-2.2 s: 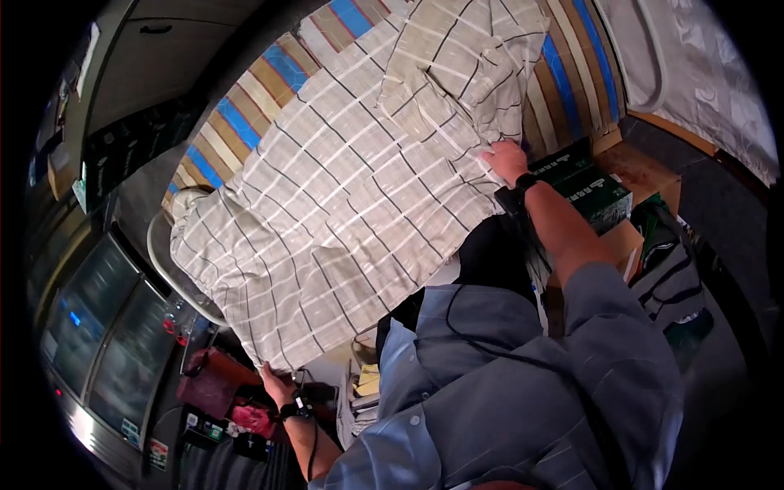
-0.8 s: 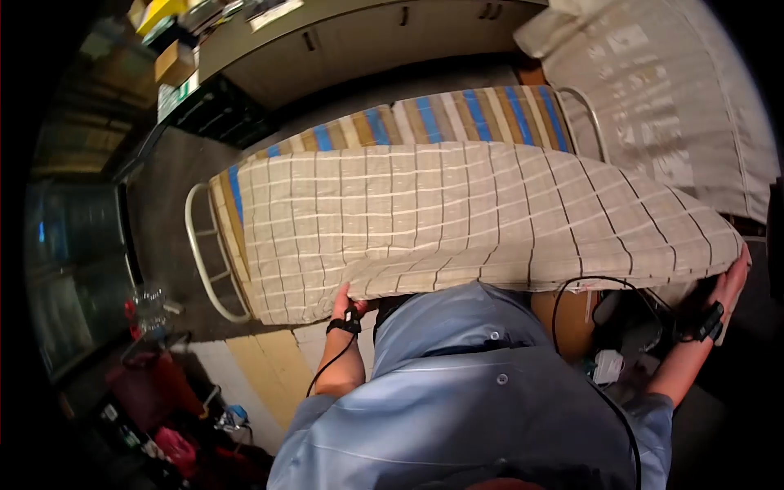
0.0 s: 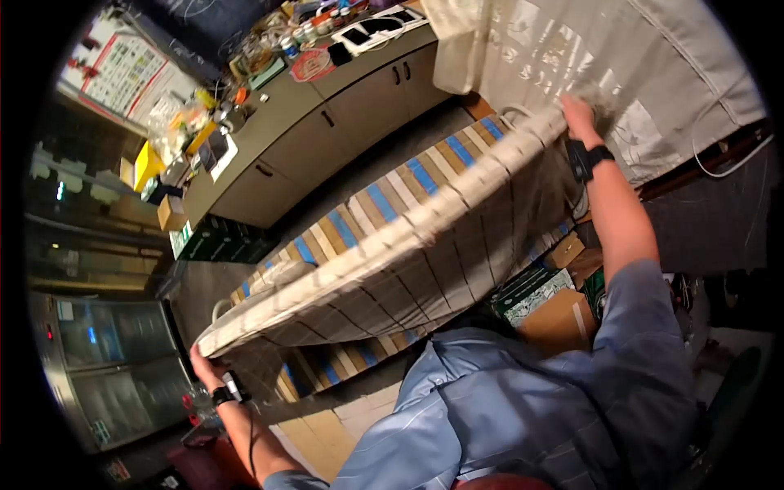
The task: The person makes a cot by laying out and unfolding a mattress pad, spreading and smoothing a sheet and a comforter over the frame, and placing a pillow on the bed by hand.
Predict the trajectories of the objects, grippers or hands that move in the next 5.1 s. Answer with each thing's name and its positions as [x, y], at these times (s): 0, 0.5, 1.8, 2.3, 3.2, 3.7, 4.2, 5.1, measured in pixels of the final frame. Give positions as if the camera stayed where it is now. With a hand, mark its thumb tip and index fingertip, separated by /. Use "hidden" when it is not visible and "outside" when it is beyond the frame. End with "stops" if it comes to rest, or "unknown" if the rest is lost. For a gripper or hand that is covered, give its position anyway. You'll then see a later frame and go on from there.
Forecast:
beige checked mattress pad: [410, 251] [306, 189] [407, 232] [332, 269] [368, 251] [378, 254] [290, 294] [224, 350]
left hand: [195, 340]/[206, 335] [104, 365]/[114, 353] [382, 307]/[378, 322] [331, 338]/[337, 336] [281, 388]/[287, 387] [282, 393]/[287, 393] [248, 409]/[253, 408] [226, 402]/[230, 402]
right hand: [565, 91]/[565, 105] [678, 5]/[665, 1] [550, 210]/[556, 211] [356, 337]/[370, 336] [380, 304]/[398, 297] [388, 314]/[395, 303] [304, 334]/[307, 331] [237, 383]/[238, 374]

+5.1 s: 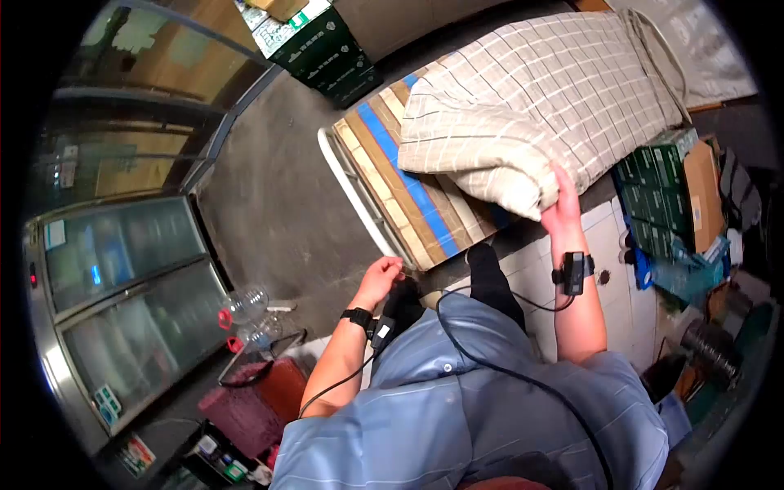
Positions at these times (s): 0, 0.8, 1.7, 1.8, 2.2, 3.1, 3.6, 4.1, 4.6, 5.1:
beige checked mattress pad: [533, 104] [523, 105] [501, 93] [500, 90] [486, 113] [448, 150] [446, 148] [458, 136] [491, 121] [507, 116]
left hand: [398, 264]/[403, 263] [258, 289]/[267, 295] [384, 111]/[386, 114] [368, 90]/[359, 88] [371, 94]/[374, 92] [348, 118]/[357, 105] [335, 106]/[348, 93] [334, 104]/[348, 90] [324, 114]/[338, 98] [315, 125]/[327, 113]
right hand: [555, 164]/[537, 155] [546, 190]/[535, 182] [513, 150]/[509, 149] [513, 162]/[510, 164] [480, 244]/[483, 248] [441, 231]/[439, 232] [423, 253]/[423, 263] [427, 242]/[432, 245] [431, 277]/[435, 282] [432, 283]/[445, 291]

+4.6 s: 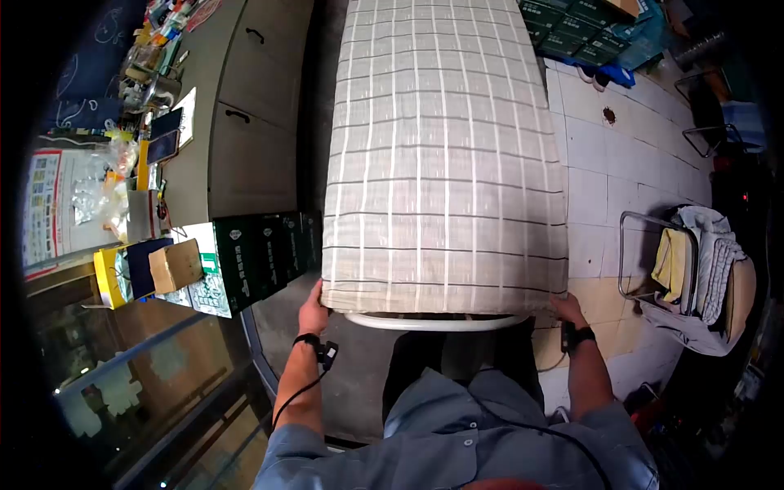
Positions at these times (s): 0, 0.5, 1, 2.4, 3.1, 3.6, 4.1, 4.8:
beige checked mattress pad: [441, 141] [443, 120] [446, 180] [424, 101] stops
left hand: [329, 303]/[321, 280] [333, 316]/[327, 296] [375, 302]/[368, 300] [472, 385]/[470, 382] [572, 336]/[564, 338] [615, 267]/[603, 270] [543, 114]/[541, 125] outside
right hand: [552, 296]/[556, 293] [557, 298]/[569, 288] [499, 298]/[502, 297] [622, 362]/[619, 367] [675, 260]/[672, 264] [683, 145]/[679, 148] [651, 71]/[650, 76] outside

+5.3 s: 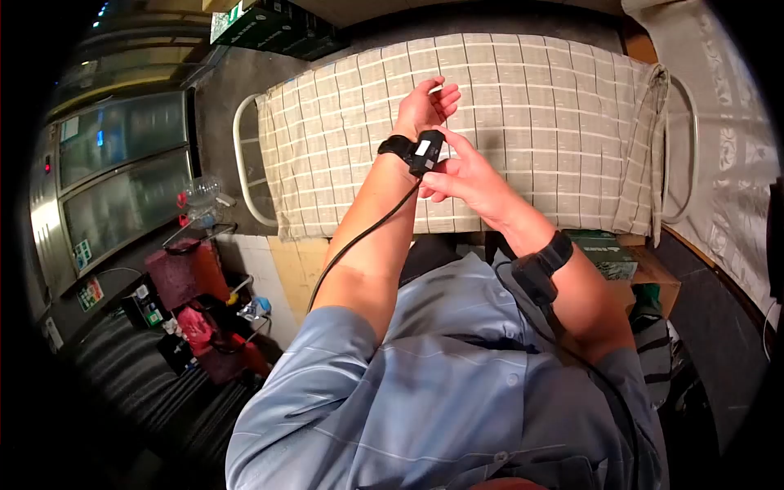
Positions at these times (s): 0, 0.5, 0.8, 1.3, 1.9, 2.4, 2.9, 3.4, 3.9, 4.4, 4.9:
beige checked mattress pad: [484, 129] [484, 129] [484, 129] [505, 145] [511, 148] [493, 153] [501, 149] [522, 156] [479, 153] stops
left hand: [433, 82]/[443, 83] [392, 152]/[400, 156] [369, 131]/[375, 134] [477, 169]/[471, 172] [486, 130]/[470, 113] [490, 126]/[478, 98] [496, 127]/[483, 97] [494, 129]/[486, 98] [496, 130]/[488, 100] [447, 153]/[432, 138] [358, 250]/[354, 248]
right hand: [430, 177]/[434, 135] [473, 193]/[479, 174] [575, 193]/[580, 188] [651, 167]/[660, 164] [623, 109]/[633, 103] [615, 65]/[615, 52] [615, 69]/[622, 62] [648, 200]/[657, 200] [638, 187]/[651, 190] [619, 191]/[625, 189] [553, 183]/[557, 181]

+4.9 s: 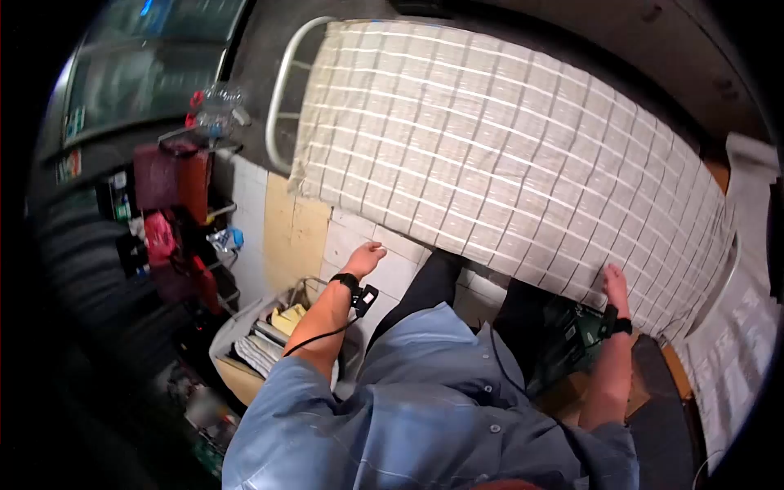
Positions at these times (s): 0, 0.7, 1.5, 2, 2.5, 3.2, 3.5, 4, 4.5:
stack of pillows with tan cushion on top: [241, 377] [241, 377] [241, 377] [241, 377] [241, 377] [250, 379] [244, 389] [240, 396] [262, 369]
left hand: [384, 251]/[378, 244] [368, 380]/[372, 385] [304, 382]/[309, 385] [329, 387]/[335, 382] [285, 395]/[293, 390] [274, 407]/[276, 396] [261, 408]/[269, 399] [257, 409]/[266, 401] [266, 410]/[269, 403]
right hand: [606, 268]/[608, 265] [551, 286]/[555, 280] [316, 288]/[318, 289] [237, 229]/[241, 229] [226, 347]/[230, 340] [238, 362]/[241, 358] [238, 382]/[236, 381] [225, 381]/[226, 380] [246, 353]/[251, 350]

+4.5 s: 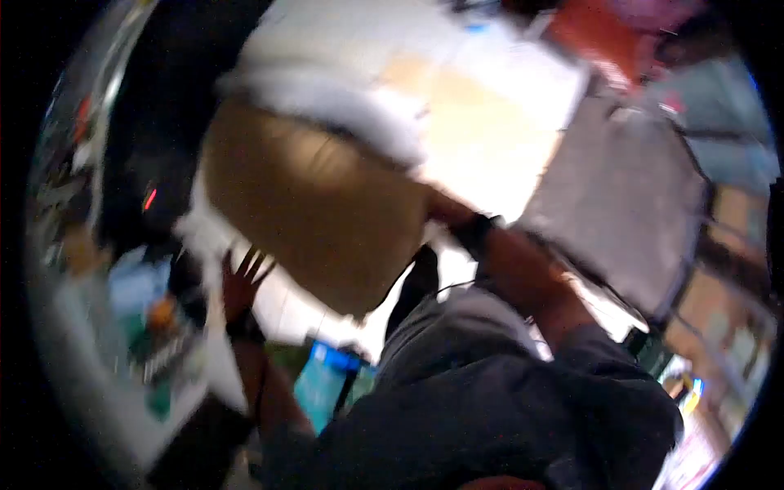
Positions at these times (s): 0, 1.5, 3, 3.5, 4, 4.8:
stack of pillows with tan cushion on top: [316, 202] [474, 21] [625, 25] [625, 25] [625, 25] hidden
left hand: [229, 251]/[241, 239] outside/[596, 5] outside [636, 68]/[623, 78] [612, 263]/[598, 252] [604, 318]/[602, 309]
right hand: [384, 224]/[379, 210] [721, 112]/[671, 57] [675, 38]/[670, 37] [649, 50]/[645, 44] [646, 112]/[647, 121] [535, 139]/[538, 137]

